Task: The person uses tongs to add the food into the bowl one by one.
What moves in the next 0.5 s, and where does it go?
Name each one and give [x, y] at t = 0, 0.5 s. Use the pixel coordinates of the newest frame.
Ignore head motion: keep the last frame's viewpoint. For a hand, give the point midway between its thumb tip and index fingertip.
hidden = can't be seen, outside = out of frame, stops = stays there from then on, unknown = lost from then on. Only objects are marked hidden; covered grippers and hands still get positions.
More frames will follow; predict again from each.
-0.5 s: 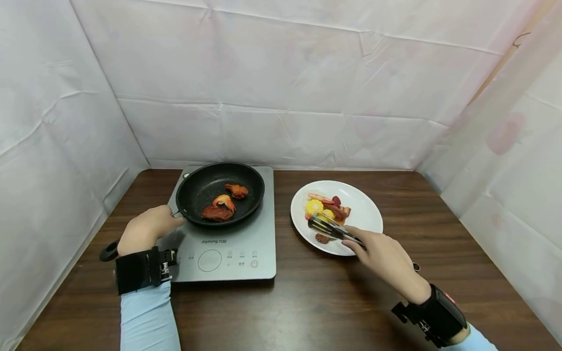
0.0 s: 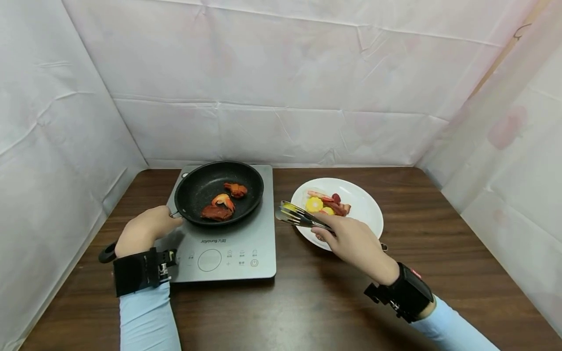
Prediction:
metal tongs: [309, 218] [279, 200]
small yellow potato piece: [289, 209] [259, 189]
right hand: [311, 226] [279, 206]

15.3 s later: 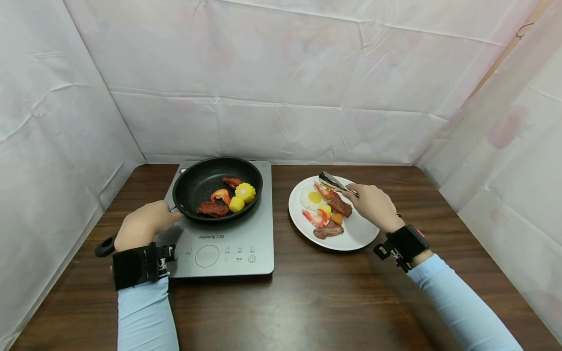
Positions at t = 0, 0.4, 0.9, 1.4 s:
metal tongs: [342, 185] [337, 183] [319, 175] hidden
orange shrimp: [323, 189] [319, 188] [300, 179] hidden
right hand: [345, 192] [341, 191] [322, 181] unknown

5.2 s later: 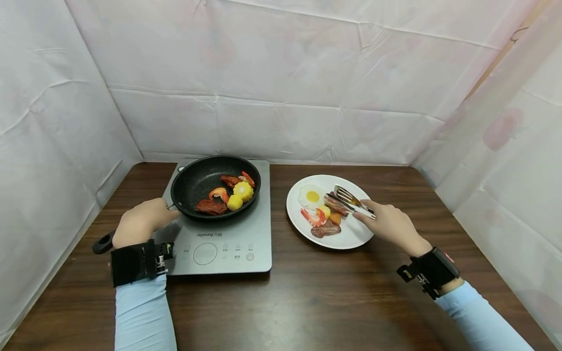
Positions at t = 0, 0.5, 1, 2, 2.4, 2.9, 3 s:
metal tongs: [356, 204] [359, 209] [361, 209] [348, 193] [322, 183] [272, 177] hidden
brown rectangular meat piece: [337, 206] [338, 204] [338, 203] [329, 186] [301, 175] [252, 167] hidden
right hand: [358, 209] [364, 215] [364, 215] [353, 199] [322, 190] [276, 182] unknown

